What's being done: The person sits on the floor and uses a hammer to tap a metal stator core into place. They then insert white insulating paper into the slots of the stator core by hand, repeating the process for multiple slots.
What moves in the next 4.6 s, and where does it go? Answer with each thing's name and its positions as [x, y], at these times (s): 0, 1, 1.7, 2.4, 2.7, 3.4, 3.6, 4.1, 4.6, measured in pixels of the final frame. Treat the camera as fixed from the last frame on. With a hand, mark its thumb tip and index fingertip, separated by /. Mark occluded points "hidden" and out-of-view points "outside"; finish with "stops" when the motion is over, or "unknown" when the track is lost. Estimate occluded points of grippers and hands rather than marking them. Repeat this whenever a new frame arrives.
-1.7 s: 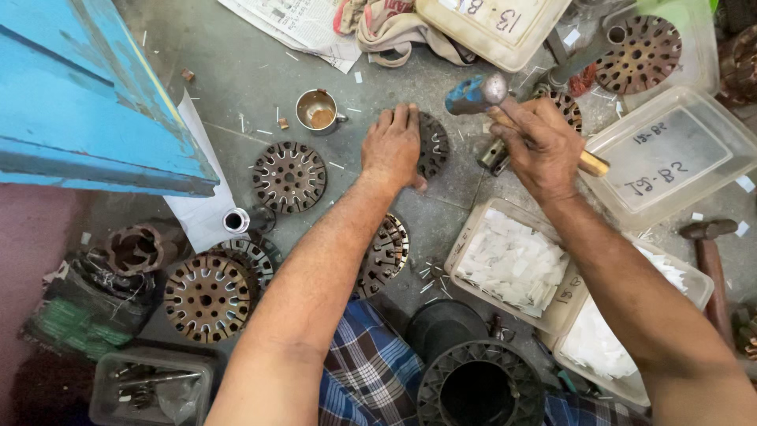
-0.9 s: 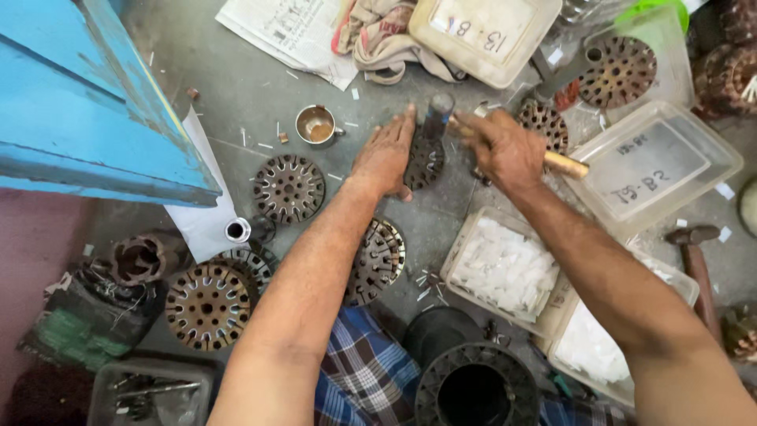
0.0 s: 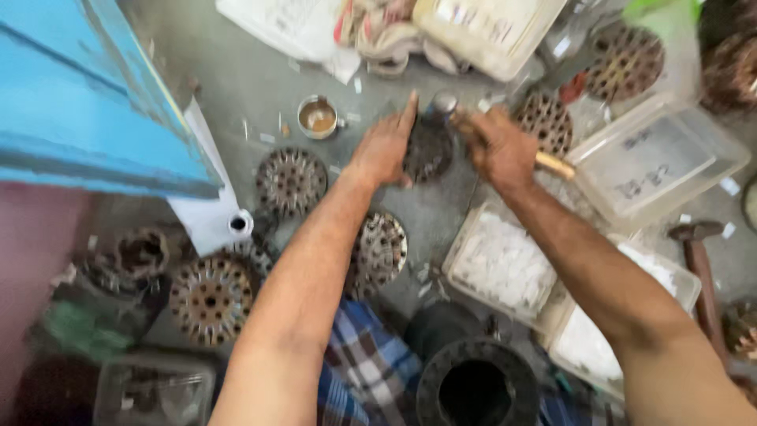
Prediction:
blue-headed hammer with yellow wooden handle: [491, 136] [487, 116] [489, 138] [496, 128] [490, 126] [488, 136] [491, 117] [486, 134] [482, 121]
left hand: [408, 190]/[409, 94] [408, 190]/[401, 91] [416, 191]/[399, 96] [409, 189]/[402, 94] [407, 186]/[406, 92] [418, 184]/[402, 91] [415, 187]/[401, 97] [417, 187]/[392, 98] [408, 187]/[396, 93]
right hand: [465, 133]/[458, 114] [463, 122]/[465, 94] [471, 127]/[464, 117] [465, 129]/[466, 102] [469, 119]/[464, 108] [462, 129]/[460, 112] [469, 116]/[476, 92] [462, 135]/[458, 103] [465, 121]/[461, 97]

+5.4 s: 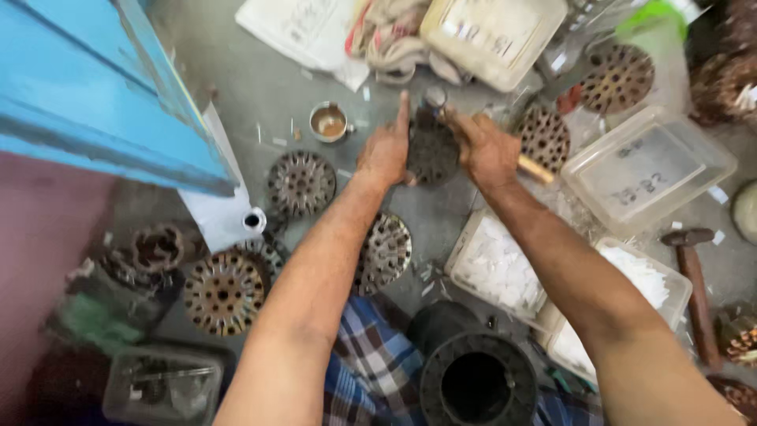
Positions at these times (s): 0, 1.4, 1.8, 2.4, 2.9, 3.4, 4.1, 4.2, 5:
blue-headed hammer with yellow wooden handle: [479, 137] [464, 139] [476, 125] [478, 130] [491, 168] stops
dark slotted metal stator core: [429, 151] [423, 165] [424, 160] [417, 160] [507, 247] outside outside outside outside
left hand: [410, 184]/[396, 97] [412, 193]/[380, 104] [412, 193]/[382, 107] [422, 193]/[412, 120] [480, 283]/[513, 221] outside outside outside outside
right hand: [453, 128]/[448, 111] [445, 138]/[433, 119] [456, 120]/[444, 104] [466, 131]/[446, 113] [539, 252]/[542, 201] outside outside outside outside/[597, 419]

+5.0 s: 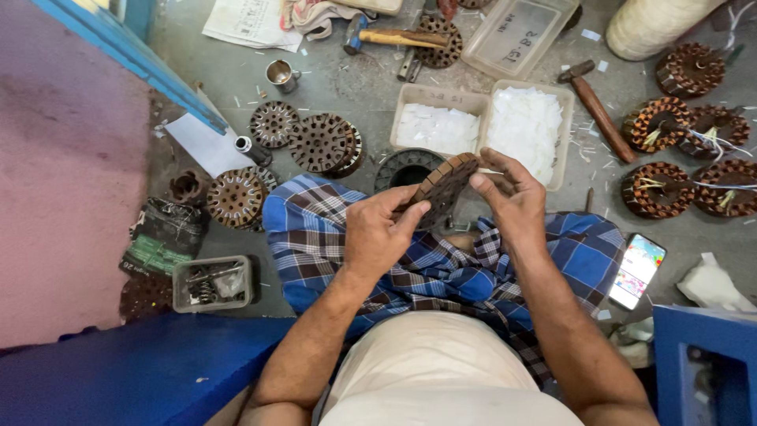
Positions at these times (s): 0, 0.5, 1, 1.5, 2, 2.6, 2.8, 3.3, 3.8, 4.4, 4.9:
dark slotted metal stator core: [441, 192] [418, 178] [420, 183] [429, 190] [428, 189] [433, 197] [425, 190] stops
left hand: [426, 204]/[422, 184] [412, 195]/[403, 182] [419, 202]/[410, 174] [401, 195]/[396, 175] [393, 189]/[393, 175] [418, 210]/[413, 202] [410, 196]/[417, 185] [409, 194]/[414, 181] [413, 197]/[414, 184] [428, 212]/[417, 192] [417, 185]/[421, 169]
right hand: [474, 182]/[486, 156] [433, 207]/[437, 174] [432, 207]/[433, 178] [453, 202]/[448, 183] [466, 202]/[464, 177] [460, 174]/[456, 178] [449, 165]/[439, 173] [431, 195]/[432, 187] [428, 197]/[430, 186] [433, 206]/[433, 194] [436, 187]/[439, 179]

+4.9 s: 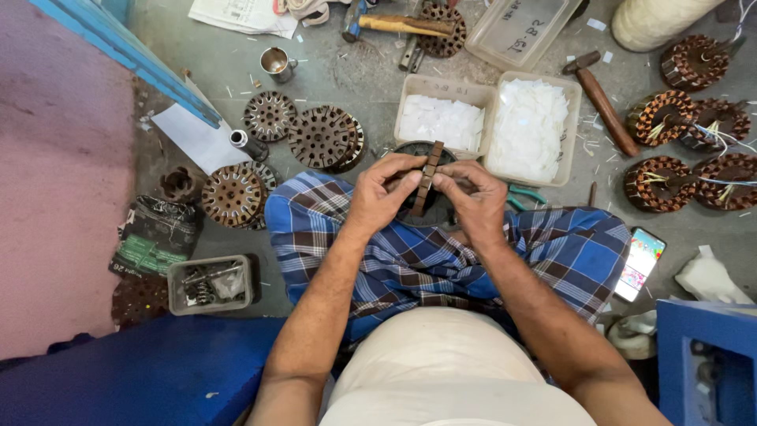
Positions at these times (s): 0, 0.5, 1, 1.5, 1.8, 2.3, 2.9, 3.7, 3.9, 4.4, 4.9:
left hand: [418, 178]/[422, 161] [418, 177]/[419, 171] [414, 172]/[414, 168] [404, 177]/[413, 170] [412, 178]/[416, 178] [409, 178]/[414, 173] [419, 184]/[417, 173] [427, 173]/[415, 172] [423, 172]/[411, 174] [423, 174]/[412, 166] [419, 176]/[410, 167]
right hand: [437, 179]/[440, 171] [435, 187]/[439, 177] [430, 193]/[434, 172] [435, 189]/[433, 180] [432, 184]/[429, 185] [429, 193]/[430, 185] [426, 204]/[426, 184] [437, 208]/[436, 192] [485, 165]/[485, 153] [424, 170]/[414, 143] [426, 169]/[430, 154]

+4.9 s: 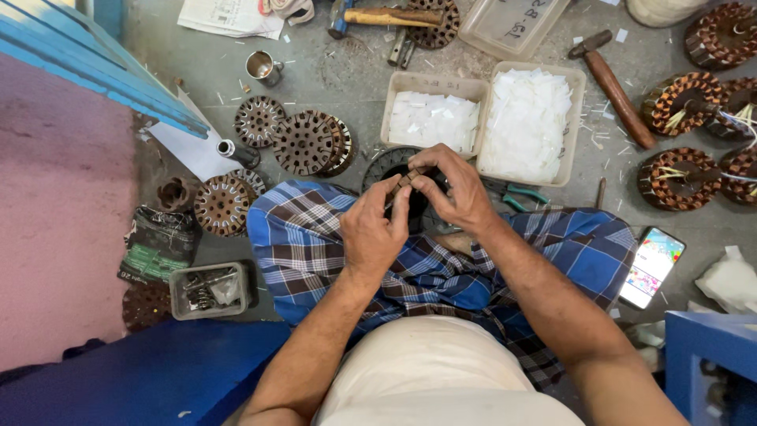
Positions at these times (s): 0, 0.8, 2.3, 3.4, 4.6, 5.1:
dark slotted metal stator core: [405, 183] [406, 192] [418, 203] [418, 203] [436, 210] [456, 207]
small white insulating paper piece: hidden hidden [423, 243] [426, 264] hidden hidden
left hand: [405, 190]/[396, 180] [410, 197]/[395, 175] [422, 261]/[417, 250] [423, 261]/[416, 259] [391, 210]/[392, 184] [405, 200]/[417, 175]
right hand: [413, 180]/[417, 163] [437, 179]/[441, 142] [435, 248]/[435, 234] [435, 279]/[434, 258] [467, 214]/[475, 181] [500, 201]/[505, 200]

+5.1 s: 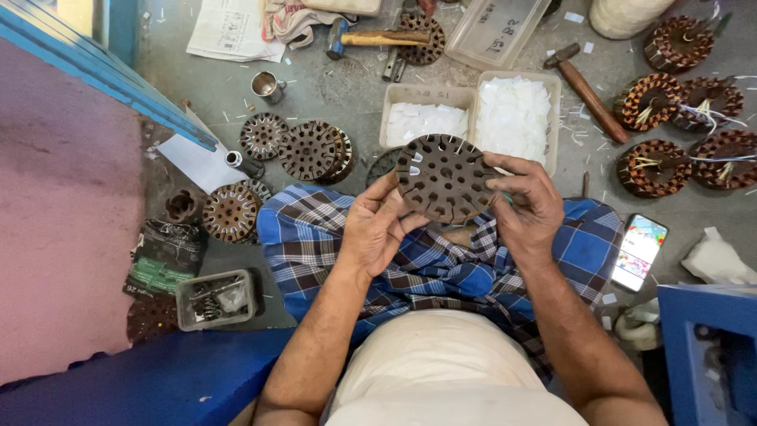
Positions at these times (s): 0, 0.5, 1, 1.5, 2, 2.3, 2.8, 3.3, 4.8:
dark slotted metal stator core: [445, 179] [437, 178] [443, 178] [450, 184] [447, 184] [448, 179] [419, 179] [392, 181] [402, 173]
left hand: [401, 188]/[411, 167] [402, 191]/[408, 163] [412, 191]/[412, 159] [413, 190]/[409, 150] [412, 191]/[403, 146] [414, 193]/[414, 166] [404, 190]/[395, 164] [395, 182]/[380, 163] [411, 208]/[395, 194]
right hand: [488, 185]/[492, 182] [478, 194]/[480, 151] [475, 189]/[487, 157] [489, 180]/[498, 170] [490, 182]/[498, 172] [481, 182]/[494, 162] [467, 190]/[472, 161] [453, 200]/[453, 193] [465, 165]/[468, 162]

